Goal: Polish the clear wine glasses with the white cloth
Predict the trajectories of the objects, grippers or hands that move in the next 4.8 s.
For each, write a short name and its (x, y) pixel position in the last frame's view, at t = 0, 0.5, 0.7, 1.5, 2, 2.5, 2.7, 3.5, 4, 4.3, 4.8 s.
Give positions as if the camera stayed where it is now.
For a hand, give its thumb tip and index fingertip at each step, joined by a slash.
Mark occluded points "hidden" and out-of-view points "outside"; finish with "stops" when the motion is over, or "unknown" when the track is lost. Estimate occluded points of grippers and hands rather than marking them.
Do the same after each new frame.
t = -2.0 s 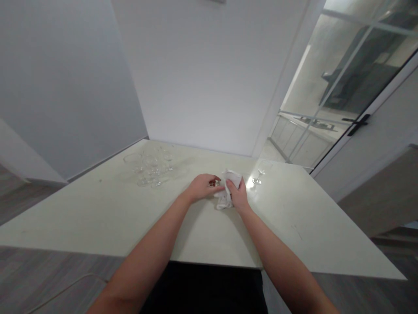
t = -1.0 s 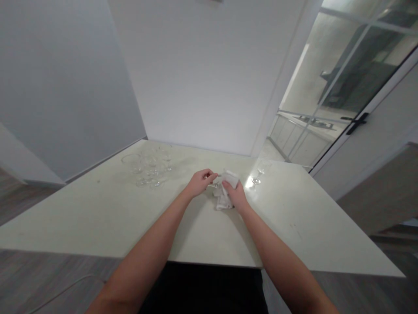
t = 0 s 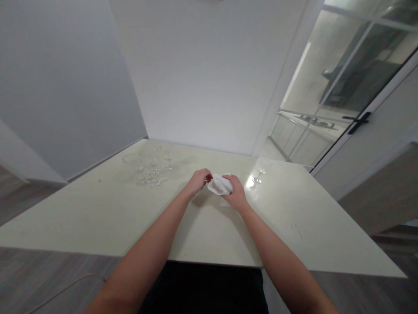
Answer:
white cloth: (221, 186) (228, 193) (217, 189) (219, 188) (225, 192) (227, 187) (226, 195) (226, 202) (225, 206) (225, 203) (221, 198)
right hand: (218, 193)/(221, 178) (225, 183)/(223, 182) (220, 197)/(219, 182) (225, 192)/(224, 177) (235, 180)/(224, 179) (233, 178)/(229, 177) (227, 182)/(228, 179) unknown

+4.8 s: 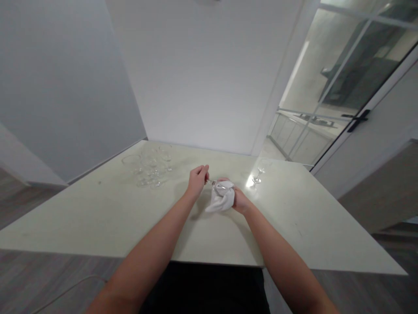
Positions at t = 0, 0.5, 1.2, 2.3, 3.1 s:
white cloth: (221, 198) (219, 190) (227, 184) (221, 188) (219, 203)
clear wine glass: (218, 186) (214, 181) (233, 177) (219, 183) (219, 184)
left hand: (209, 167)/(207, 178) (203, 164)/(202, 175) (225, 176)/(221, 180) (223, 177)/(224, 171) (221, 175)/(220, 173)
right hand: (222, 188)/(218, 183) (227, 189)/(222, 176) (224, 183)/(231, 171) (217, 193)/(222, 174) (216, 196)/(221, 176)

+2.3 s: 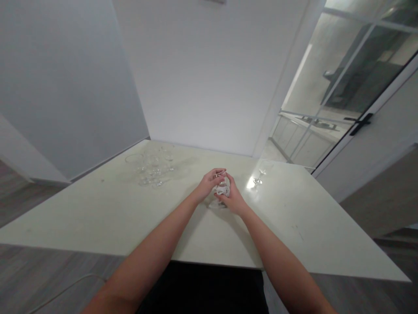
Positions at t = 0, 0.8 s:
white cloth: (222, 189) (220, 204)

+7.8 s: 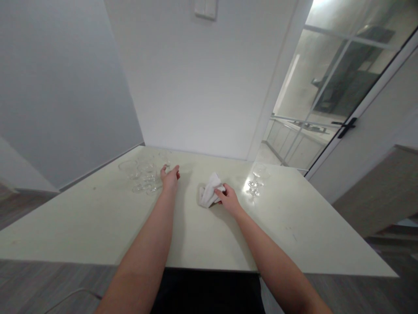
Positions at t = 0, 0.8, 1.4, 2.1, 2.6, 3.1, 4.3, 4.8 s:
white cloth: (210, 191) (227, 177) (226, 186) (225, 190) (234, 184) (224, 185) (233, 183) (231, 182)
clear wine glass: (166, 164) (217, 176) (221, 179) (229, 182) (228, 184) (225, 183) stops
left hand: (178, 166)/(168, 165) (216, 183)/(213, 183) (227, 190)/(225, 189) (231, 190)/(229, 192) (226, 178)/(227, 191) (224, 192)/(225, 193) (227, 186)/(227, 193) (225, 186)/(223, 194)
right hand: (215, 190)/(218, 192) (244, 177)/(232, 177) (230, 182)/(235, 178) (231, 180)/(221, 182) (244, 181)/(231, 179) (227, 182)/(227, 180) (235, 179)/(234, 178) (233, 180)/(235, 178)

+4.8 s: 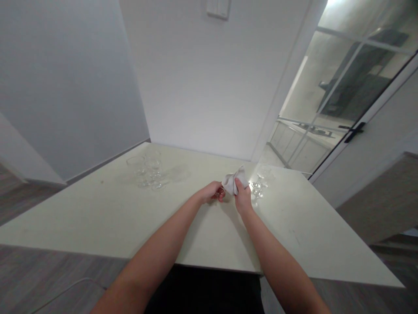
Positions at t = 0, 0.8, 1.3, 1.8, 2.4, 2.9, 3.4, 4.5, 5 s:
white cloth: (234, 181) (235, 183) (235, 182) (239, 185) (226, 193) (226, 198) (230, 194) (229, 203) (234, 199)
clear wine glass: (229, 186) (231, 185) (232, 185) (229, 186) (223, 186) (224, 183) (225, 184) (225, 185) (222, 171)
left hand: (228, 185)/(226, 194) (231, 190)/(230, 193) (232, 191)/(230, 190) (229, 186)/(220, 195) (221, 189)/(212, 192) (221, 183)/(215, 189) (221, 184)/(213, 190) (221, 185)/(212, 190) (216, 173)/(212, 180)
right hand: (237, 180)/(238, 178) (239, 179)/(241, 180) (239, 179)/(242, 179) (247, 182)/(243, 179) (227, 186)/(227, 184) (235, 184)/(237, 181) (240, 179)/(240, 181) (238, 186)/(235, 181) unknown

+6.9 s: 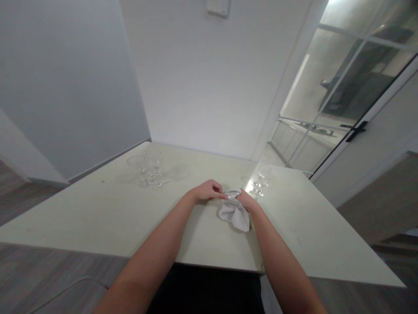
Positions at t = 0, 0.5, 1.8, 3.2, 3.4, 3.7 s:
white cloth: (235, 214) (235, 213) (233, 212) hidden (229, 197) (228, 202)
clear wine glass: (232, 196) (232, 196) (230, 196) (229, 179) (227, 173) (236, 183)
left hand: (227, 198)/(221, 199) (228, 198)/(222, 199) (225, 197)/(219, 198) (222, 177)/(220, 182) (224, 173)/(223, 179) (232, 187)/(234, 188)

